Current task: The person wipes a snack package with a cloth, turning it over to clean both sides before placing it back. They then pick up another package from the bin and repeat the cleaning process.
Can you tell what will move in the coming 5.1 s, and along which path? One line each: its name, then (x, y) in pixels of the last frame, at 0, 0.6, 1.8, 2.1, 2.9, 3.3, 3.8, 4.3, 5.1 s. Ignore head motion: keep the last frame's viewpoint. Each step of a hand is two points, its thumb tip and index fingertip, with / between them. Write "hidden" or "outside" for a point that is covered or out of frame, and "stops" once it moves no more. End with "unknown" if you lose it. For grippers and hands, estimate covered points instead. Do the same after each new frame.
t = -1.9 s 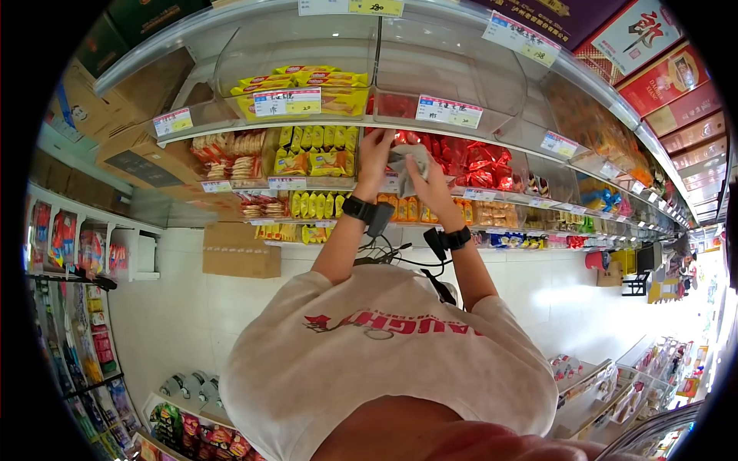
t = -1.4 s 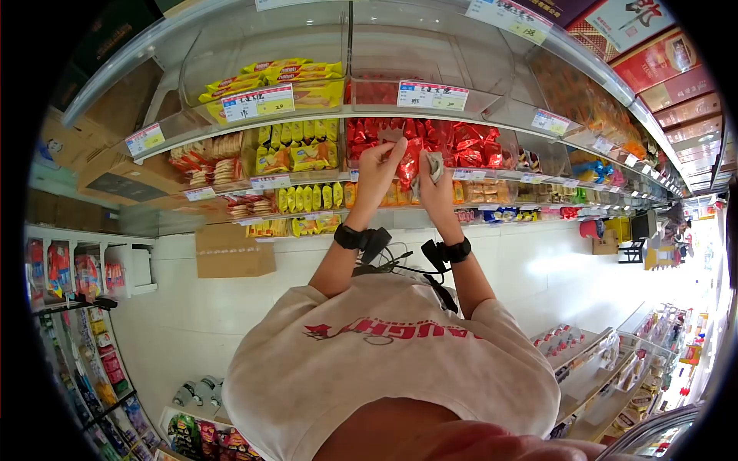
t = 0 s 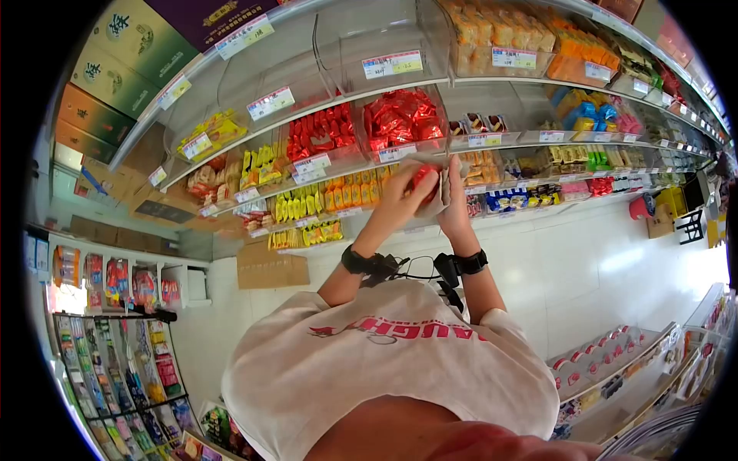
grey cloth: (436, 194) (399, 191) (299, 216) (339, 215) (480, 216) (463, 196) (370, 180) (387, 169) (409, 132)
red snack package: (422, 179) (373, 189) (282, 191) (312, 187) (455, 214) (428, 192) (337, 192) (374, 184) (393, 118)
left hand: (432, 176)/(429, 170) (370, 181)/(373, 169) (268, 193)/(276, 186) (298, 194)/(299, 179) (450, 223)/(445, 200) (411, 203)/(408, 193) (325, 190)/(330, 189) (369, 166)/(373, 168) (396, 125)/(386, 114)
right hand: (457, 159)/(431, 157) (385, 179)/(384, 176) (287, 209)/(290, 204) (328, 206)/(329, 199) (480, 198)/(470, 203) (457, 183)/(450, 179) (352, 172)/(354, 178) (378, 178)/(388, 171) (410, 145)/(411, 129)

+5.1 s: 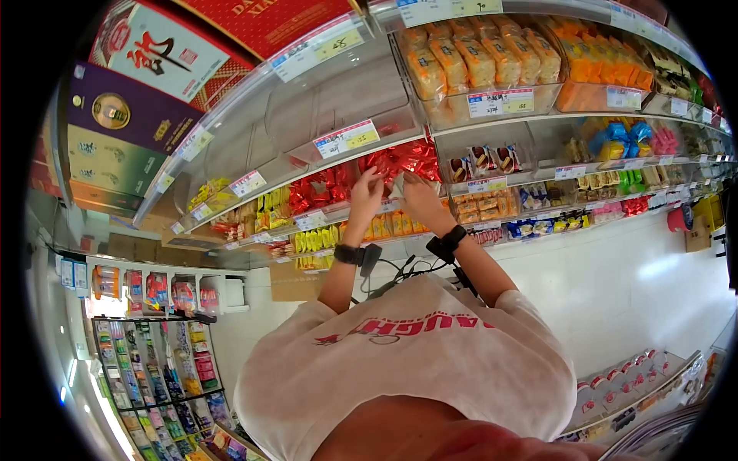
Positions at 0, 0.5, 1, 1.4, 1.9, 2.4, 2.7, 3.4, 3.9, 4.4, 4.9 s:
grey cloth: (400, 184) (405, 170) (309, 193) (319, 190) (298, 206) (322, 215) (348, 228) (391, 262) (327, 244) (301, 261) (308, 257)
red snack package: hidden hidden hidden hidden hidden (296, 201) (296, 221) (366, 249) (324, 265) (287, 268) (298, 276)
left hand: (383, 179)/(374, 166) (326, 190)/(328, 197) (308, 189)/(317, 184) (311, 173)/(326, 171) (293, 181)/(295, 176) (281, 205)/(289, 206) (289, 221)/(293, 220) (359, 257)/(341, 239) (321, 264)/(330, 250) (280, 260)/(289, 258) (294, 271)/(284, 256)
right hand: (401, 199)/(402, 180) (400, 175)/(401, 163) (301, 190)/(305, 188) (313, 194)/(319, 187) (295, 209)/(297, 201) (313, 216)/(319, 198) (341, 226)/(344, 216) (375, 249)/(378, 240) (328, 241)/(318, 231) (291, 259)/(292, 243) (298, 249)/(304, 241)

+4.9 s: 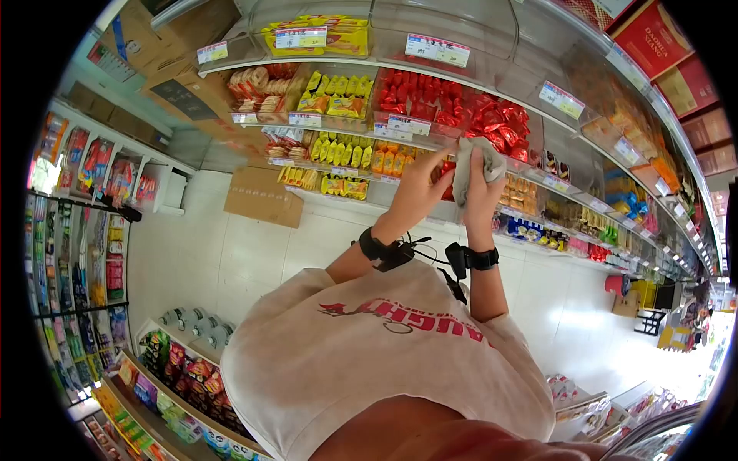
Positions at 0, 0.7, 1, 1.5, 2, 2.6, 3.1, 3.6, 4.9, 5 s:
grey cloth: (476, 164) (409, 177) (406, 172) (408, 170) (432, 180) (503, 162) (537, 161) (523, 144) (456, 143) (448, 136)
red snack package: (447, 179) (393, 160) (375, 165) (381, 151) (403, 146) (478, 142) (522, 141) (507, 118) hidden hidden
left hand: (450, 171)/(453, 149) (387, 149)/(384, 149) (368, 150)/(375, 152) (364, 142)/(375, 140) (386, 137)/(395, 134) (475, 142)/(470, 133) (520, 144)/(511, 131) (515, 121)/(501, 101) (456, 146)/(457, 147) (437, 127)/(438, 127)
right hand: (478, 151)/(474, 146) (394, 163)/(402, 151) (393, 163)/(395, 166) (383, 167)/(392, 162) (411, 177)/(418, 171) (491, 152)/(487, 155) (527, 160)/(526, 157) (523, 145)/(525, 136) (454, 152)/(460, 139) (444, 146)/(451, 128)

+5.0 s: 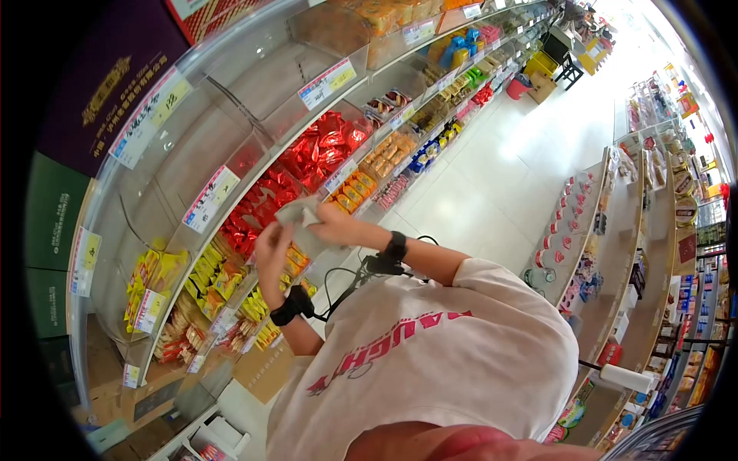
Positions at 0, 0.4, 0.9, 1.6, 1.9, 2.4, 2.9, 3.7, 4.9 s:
grey cloth: (300, 219) (253, 226) (254, 222) (264, 216) (273, 213) (279, 218) (284, 228) (382, 180) (337, 206)
red snack package: hidden hidden hidden hidden (258, 232) (270, 241) (270, 261) (344, 192) (352, 237)
left hand: (286, 226)/(287, 222) (268, 235)/(257, 223) (259, 234)/(253, 233) (270, 231)/(262, 225) (267, 229)/(257, 223) (259, 241)/(257, 240) (253, 263)/(257, 258) (345, 202)/(329, 196) (367, 240)/(346, 229)
right hand: (307, 230)/(293, 212) (265, 236)/(259, 223) (264, 230)/(268, 220) (273, 223)/(271, 220) (273, 209)/(267, 206) (270, 220)/(271, 217) (264, 233)/(270, 236) (376, 167)/(368, 169) (364, 217)/(343, 220)

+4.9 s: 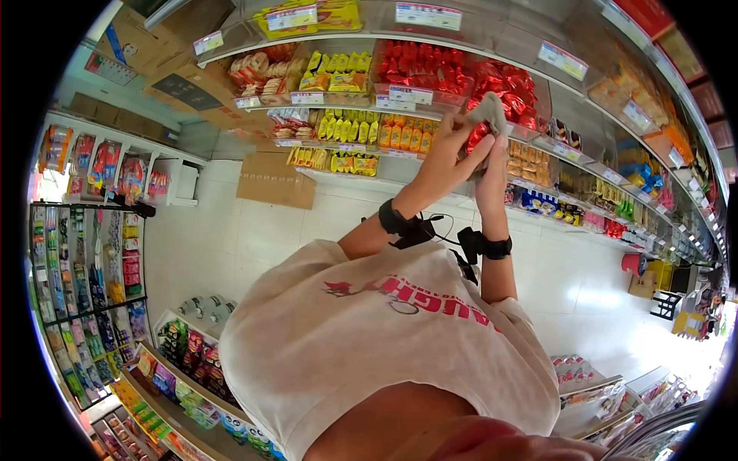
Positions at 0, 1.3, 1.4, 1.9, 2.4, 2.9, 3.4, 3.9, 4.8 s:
grey cloth: (489, 116) (466, 136) (493, 144) (548, 211) (537, 210) (527, 180) (500, 159) (537, 134) (501, 103)
red snack package: (476, 138) (451, 167) (475, 182) (528, 204) (526, 185) (497, 157) (488, 136) (518, 115) hidden
left hand: (489, 143)/(484, 125) (465, 162)/(462, 153) (490, 176)/(483, 166) (532, 198)/(531, 189) (526, 181)/(522, 167) (480, 140)/(484, 138) (474, 127)/(473, 119) (514, 112)/(510, 100) (504, 101)/(505, 94)
right hand: (497, 140)/(477, 131) (478, 153)/(459, 136) (503, 162)/(484, 137) (533, 208)/(537, 191) (530, 202)/(533, 185) (512, 173)/(511, 173) (488, 143)/(486, 140) (530, 121)/(527, 131) (503, 114)/(502, 104)

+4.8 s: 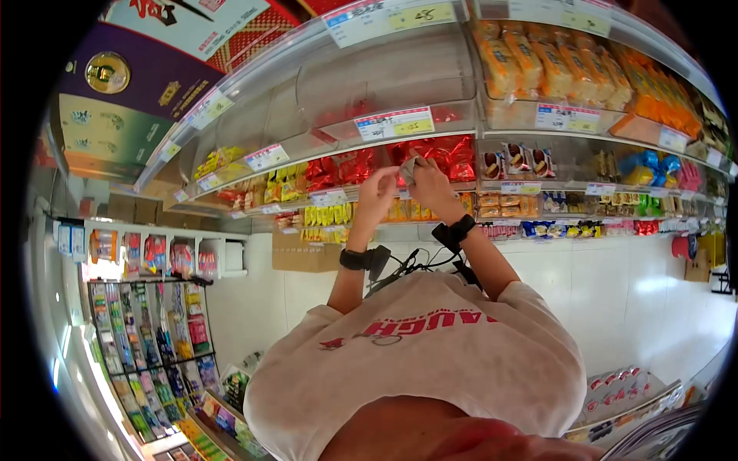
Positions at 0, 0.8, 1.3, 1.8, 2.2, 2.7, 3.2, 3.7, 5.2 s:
grey cloth: (411, 171) (326, 177) (335, 171) (333, 172) (326, 202) (353, 205) (430, 257) (400, 258) (366, 259)
red snack package: hidden hidden hidden (309, 174) (308, 195) (310, 210) (403, 249) (394, 280) (345, 271)
left hand: (394, 180)/(398, 168) (318, 178)/(319, 171) (324, 184)/(321, 175) (305, 172)/(303, 162) (300, 187)/(307, 177) (302, 196)/(306, 191) (400, 255)/(388, 241) (393, 280)/(405, 267) (333, 266)/(339, 256)
right hand: (415, 182)/(413, 170) (326, 178)/(325, 162) (334, 176)/(340, 169) (329, 164)/(338, 161) (318, 192)/(327, 187) (351, 198)/(362, 188) (416, 251)/(422, 232) (421, 258)/(403, 254) (353, 262)/(359, 249)

